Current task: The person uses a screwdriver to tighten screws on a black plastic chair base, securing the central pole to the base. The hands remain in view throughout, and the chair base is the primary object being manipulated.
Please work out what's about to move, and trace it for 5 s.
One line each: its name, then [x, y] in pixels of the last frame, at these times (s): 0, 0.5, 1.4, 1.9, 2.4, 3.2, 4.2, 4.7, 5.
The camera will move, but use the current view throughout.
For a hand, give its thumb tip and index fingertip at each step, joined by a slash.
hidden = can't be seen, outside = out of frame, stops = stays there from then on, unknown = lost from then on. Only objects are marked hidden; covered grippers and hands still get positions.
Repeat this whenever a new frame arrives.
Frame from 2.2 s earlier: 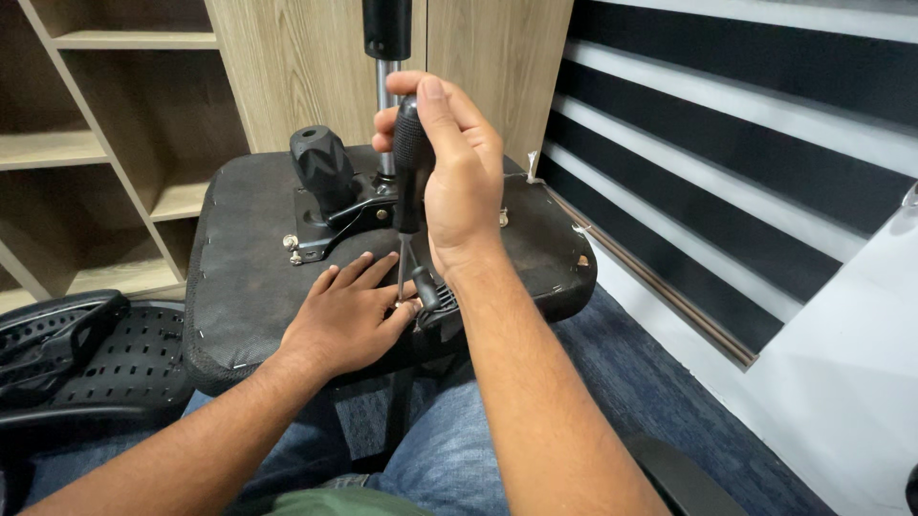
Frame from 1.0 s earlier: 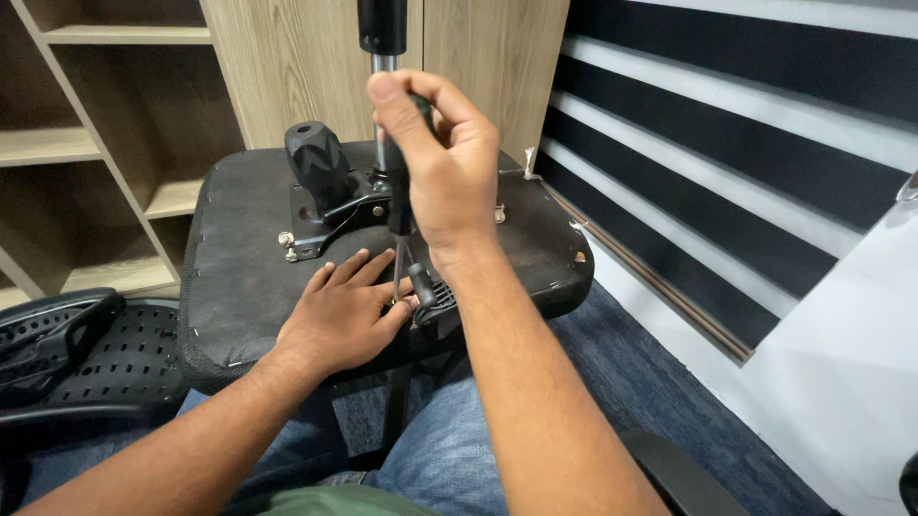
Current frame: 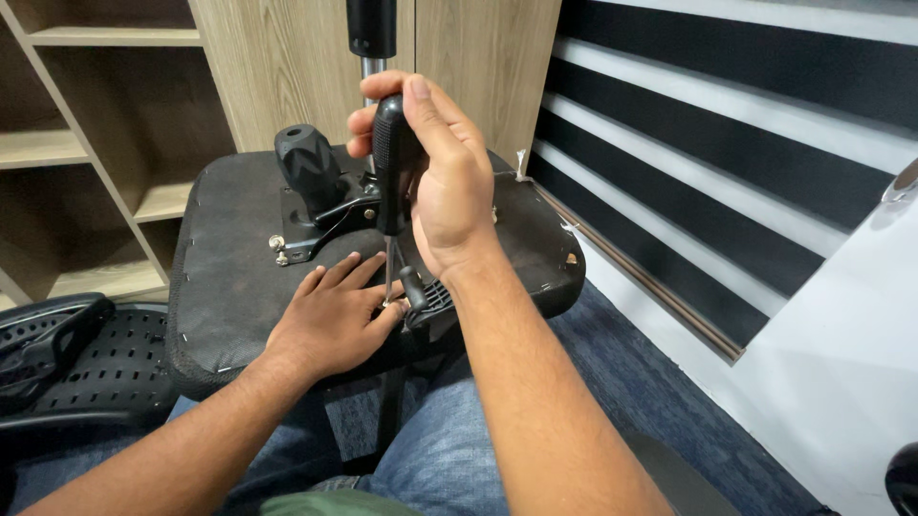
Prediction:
right hand: [421, 83]/[367, 90] [438, 83]/[388, 93] [366, 102]/[349, 86] [362, 95]/[357, 94] [374, 83]/[362, 87] [391, 84]/[362, 90] [386, 95]/[367, 95] [419, 81]/[371, 91] [416, 82]/[377, 83]

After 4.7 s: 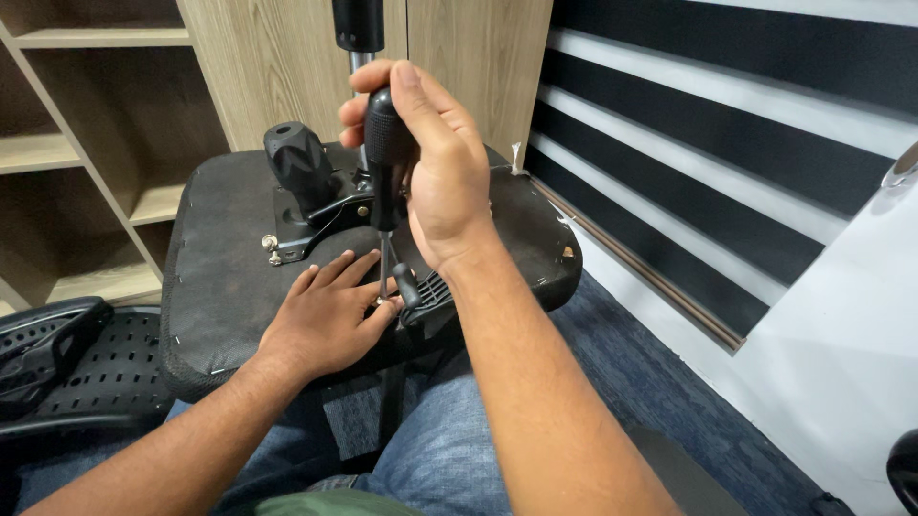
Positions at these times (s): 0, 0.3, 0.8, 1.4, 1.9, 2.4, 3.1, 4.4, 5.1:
right hand: [404, 72]/[356, 84] [402, 73]/[362, 76] [385, 65]/[363, 80] [381, 77]/[355, 80] [355, 73]/[343, 85] [356, 77]/[339, 79] [393, 80]/[355, 73] [349, 90]/[339, 79] [353, 89]/[350, 82]

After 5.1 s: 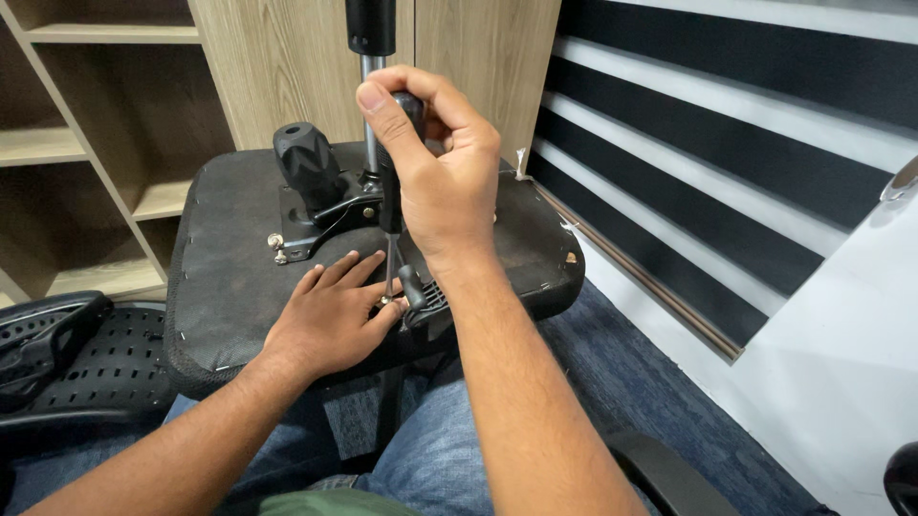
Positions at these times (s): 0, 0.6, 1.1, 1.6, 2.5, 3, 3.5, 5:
right hand: [367, 92]/[364, 86] [360, 90]/[348, 86] [346, 100]/[356, 83] [342, 114]/[355, 90] [375, 84]/[370, 61] [382, 93]/[368, 74] [392, 88]/[361, 63] [392, 90]/[352, 82]

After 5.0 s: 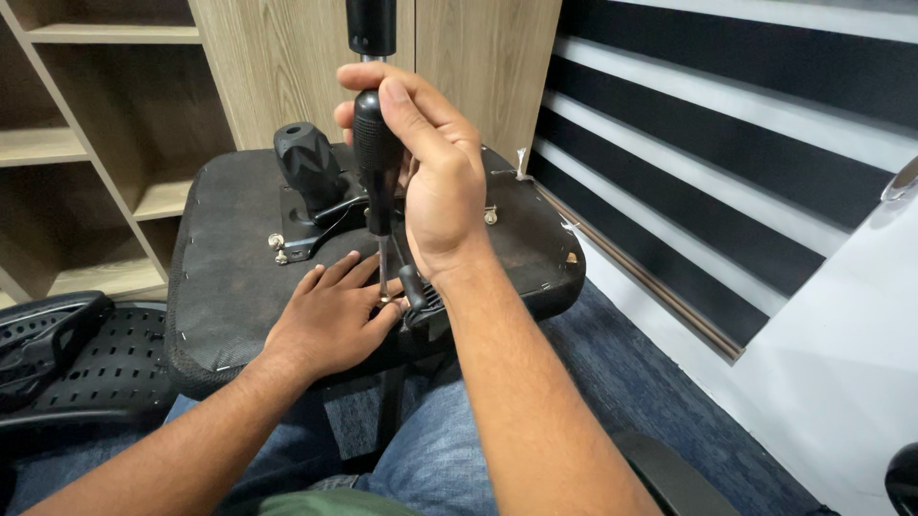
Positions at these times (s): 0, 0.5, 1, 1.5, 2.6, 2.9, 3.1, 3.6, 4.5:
right hand: [394, 90]/[353, 82] [360, 93]/[344, 87] [358, 89]/[343, 86] [367, 86]/[358, 78] [357, 88]/[347, 94] [397, 77]/[349, 77] [366, 82]/[348, 77] [396, 77]/[357, 79] [390, 82]/[346, 71]

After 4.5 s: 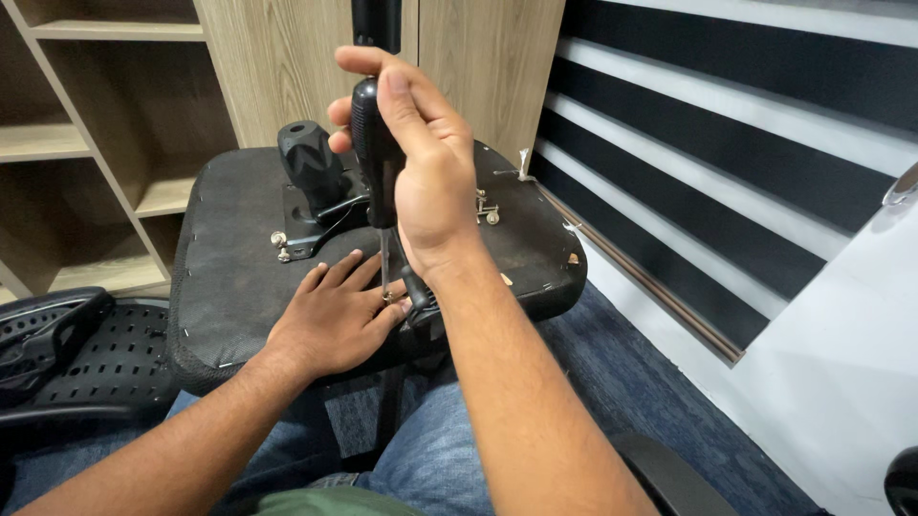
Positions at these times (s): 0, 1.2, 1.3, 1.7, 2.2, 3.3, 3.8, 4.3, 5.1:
right hand: [394, 81]/[349, 70] [390, 73]/[346, 70] [373, 76]/[345, 73] [395, 73]/[345, 72] [380, 80]/[332, 83] [408, 70]/[353, 75] [401, 78]/[371, 64] [371, 75]/[368, 65] [393, 75]/[362, 60]

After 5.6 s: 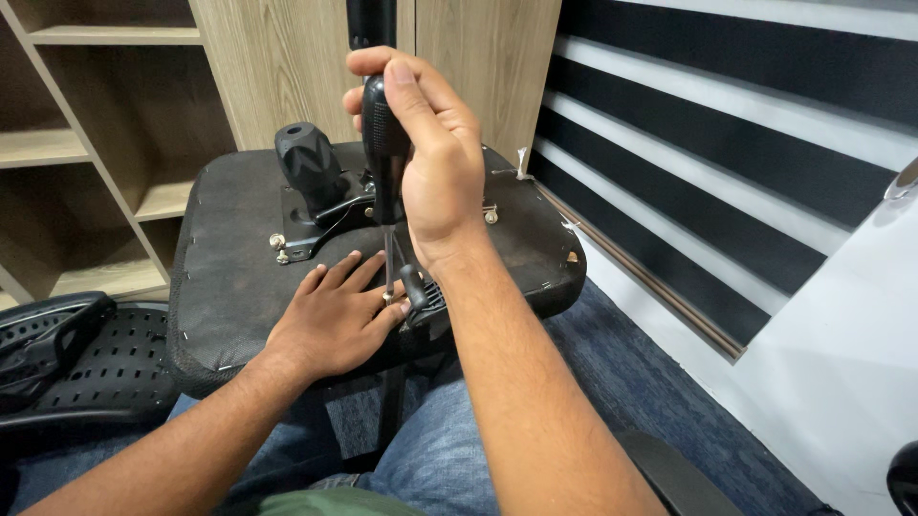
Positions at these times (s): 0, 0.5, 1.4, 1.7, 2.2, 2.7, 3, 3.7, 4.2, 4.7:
black-handled screwdriver: [386, 185] [382, 188] [375, 191] [380, 188] [377, 188] [384, 185] [380, 185] [389, 184] [410, 187] [479, 197]
small metal screw: [389, 298] [386, 297] [385, 295] [386, 297] [387, 301] [386, 295] [388, 294] [387, 294] [393, 289] [362, 276]
left hand: [400, 309]/[400, 287] [399, 309]/[404, 284] [400, 308]/[400, 288] [400, 308]/[401, 285] [400, 306]/[403, 280] [397, 305]/[399, 286] [402, 303]/[398, 286] [401, 308]/[397, 286] [398, 303]/[393, 290] [365, 282]/[373, 267]
right hand: [398, 68]/[354, 64] [394, 71]/[348, 71] [337, 89]/[337, 85] [379, 65]/[345, 67] [389, 72]/[339, 63] [352, 101]/[364, 71] [339, 103]/[355, 68] [404, 90]/[375, 58] [439, 101]/[417, 67] [578, 130]/[556, 90]

